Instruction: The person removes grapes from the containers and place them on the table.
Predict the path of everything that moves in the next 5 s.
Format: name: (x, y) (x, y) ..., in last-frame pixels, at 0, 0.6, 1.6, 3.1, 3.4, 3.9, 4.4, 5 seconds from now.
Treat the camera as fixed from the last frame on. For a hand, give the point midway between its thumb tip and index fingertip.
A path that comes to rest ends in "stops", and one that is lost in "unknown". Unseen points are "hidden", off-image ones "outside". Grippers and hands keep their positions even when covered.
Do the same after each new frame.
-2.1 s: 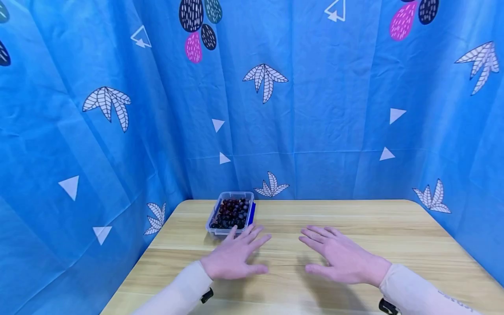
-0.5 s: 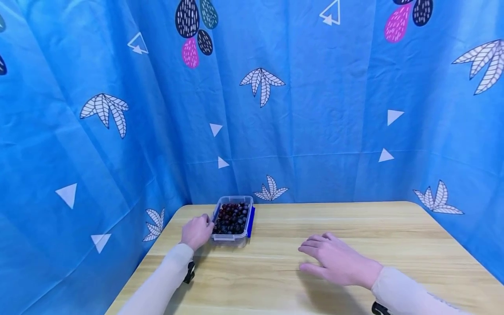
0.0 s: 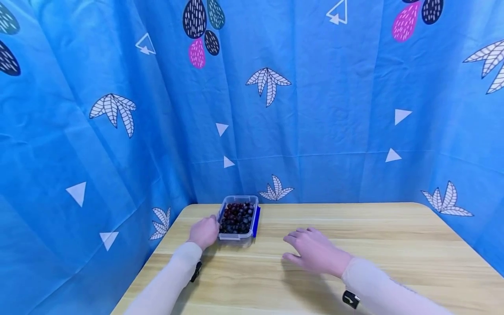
clear plastic container with blue clips: (238, 219) (238, 220) (237, 219) (251, 231) (253, 234) (259, 239) (265, 245) (269, 251)
bunch of black grapes: (235, 227) (236, 228) (235, 227) (249, 238) (252, 242) (257, 248) (263, 255) (267, 260)
left hand: (212, 226) (213, 226) (213, 225) (224, 238) (227, 240) (231, 250) (236, 257) (240, 260)
right hand: (280, 249) (260, 226) (249, 212) (262, 221) (266, 224) (271, 230) (278, 237) (282, 241)

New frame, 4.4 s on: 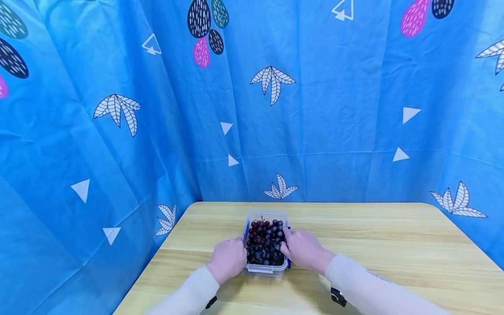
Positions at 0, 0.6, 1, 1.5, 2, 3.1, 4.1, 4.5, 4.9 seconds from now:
left hand: (238, 254) (241, 257) (243, 259) (245, 232) (248, 227) stops
right hand: (280, 236) (284, 240) (286, 242) (286, 242) (285, 241) (284, 241) (257, 258) (252, 264) (253, 266)

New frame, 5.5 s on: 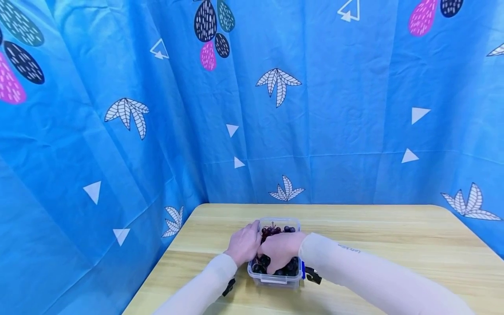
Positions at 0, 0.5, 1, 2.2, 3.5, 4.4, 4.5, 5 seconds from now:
bunch of black grapes: (272, 264) (273, 264) (274, 263) (278, 256) (283, 244) (314, 247) (318, 248) (329, 250)
right hand: (263, 270) (260, 268) (258, 263) (265, 248) (278, 226) (315, 231) (318, 231) (331, 234)

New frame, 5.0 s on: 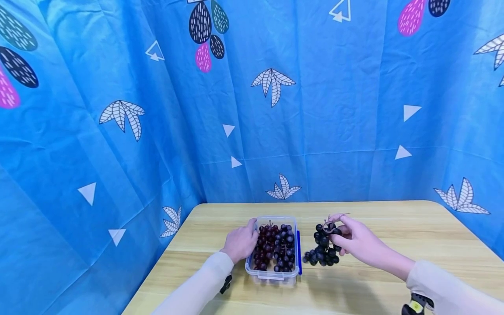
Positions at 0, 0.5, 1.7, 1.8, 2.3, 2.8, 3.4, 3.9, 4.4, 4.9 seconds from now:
bunch of black grapes: (324, 246) (336, 249) (326, 248) (325, 248) (321, 247) (319, 246) (321, 247) (321, 246) (317, 245) (314, 248)
right hand: (326, 230) (333, 233) (319, 229) (319, 228) (314, 227) (314, 227) (316, 229) (313, 238) stops

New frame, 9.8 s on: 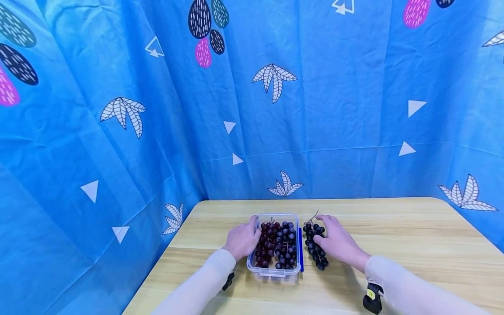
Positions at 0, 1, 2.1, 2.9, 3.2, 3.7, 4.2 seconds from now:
right hand: (313, 226) (288, 224) (271, 226) (276, 227) (275, 228) (277, 228) (279, 229)

